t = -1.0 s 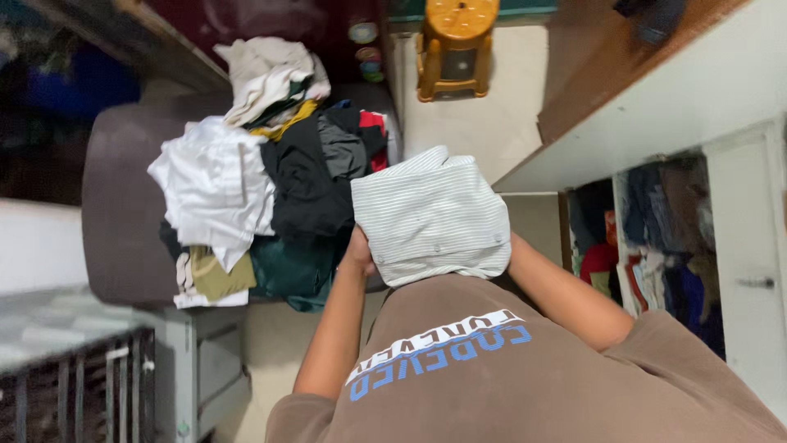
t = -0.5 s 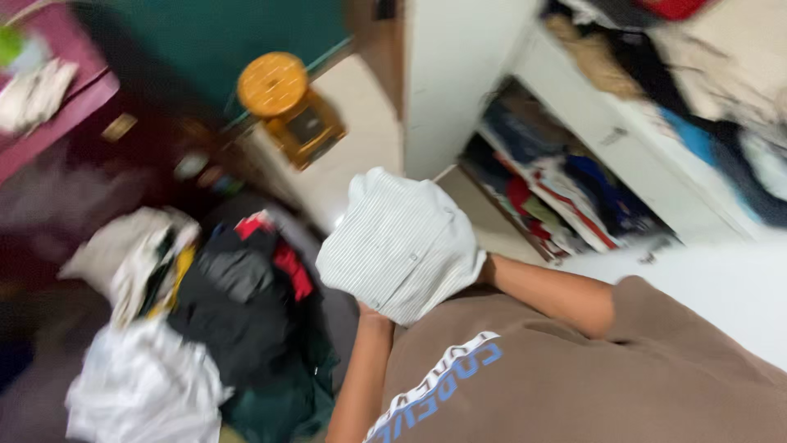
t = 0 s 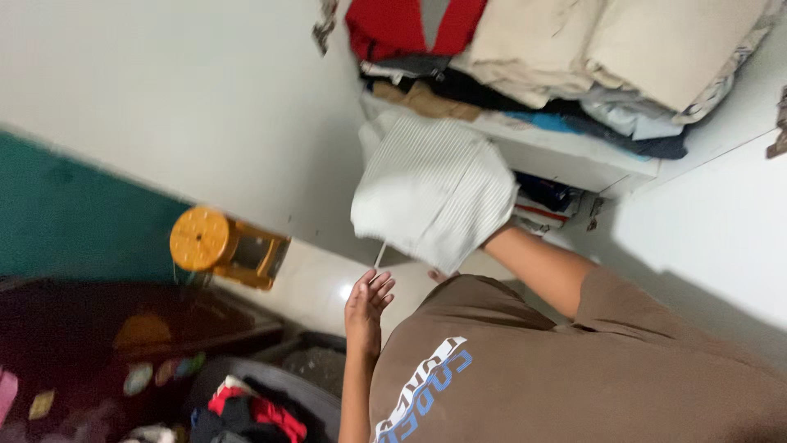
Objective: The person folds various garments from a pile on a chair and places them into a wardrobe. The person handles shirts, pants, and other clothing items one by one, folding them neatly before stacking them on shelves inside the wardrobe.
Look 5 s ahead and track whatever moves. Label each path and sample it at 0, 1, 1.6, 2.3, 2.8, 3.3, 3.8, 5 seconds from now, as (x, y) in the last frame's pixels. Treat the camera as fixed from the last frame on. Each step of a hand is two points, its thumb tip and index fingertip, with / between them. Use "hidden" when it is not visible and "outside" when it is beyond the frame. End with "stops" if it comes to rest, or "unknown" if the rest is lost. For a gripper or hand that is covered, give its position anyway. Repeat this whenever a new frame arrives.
folded white striped shirt: (433, 191) outside hidden hidden hidden hidden hidden hidden
black and grey garment bundle: (240, 428) (240, 428) (240, 428) (240, 428) (240, 428) (240, 428) (240, 428) (314, 397)
left hand: (362, 287)/(375, 274) (378, 231)/(389, 226) (382, 371)/(389, 360) outside outside outside outside outside
right hand: (443, 172)/(423, 175) outside (389, 345)/(382, 342) outside (319, 429)/(318, 422) (304, 437)/(300, 427) (296, 423)/(294, 417) (252, 401)/(256, 393)

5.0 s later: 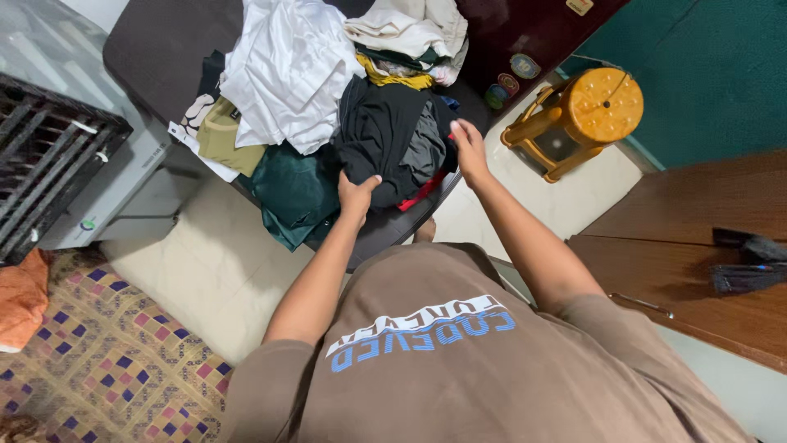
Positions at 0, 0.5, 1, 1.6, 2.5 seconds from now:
black and grey garment bundle: (391, 141) (381, 160) (371, 212) (451, 211) outside
left hand: (379, 179)/(355, 162) (373, 206)/(354, 188) (344, 243)/(325, 217) (411, 235)/(405, 200) (496, 240)/(501, 234)
right hand: (457, 127)/(455, 124) (402, 172)/(418, 163) (392, 216)/(383, 224) (473, 220)/(437, 210) outside/(751, 374)

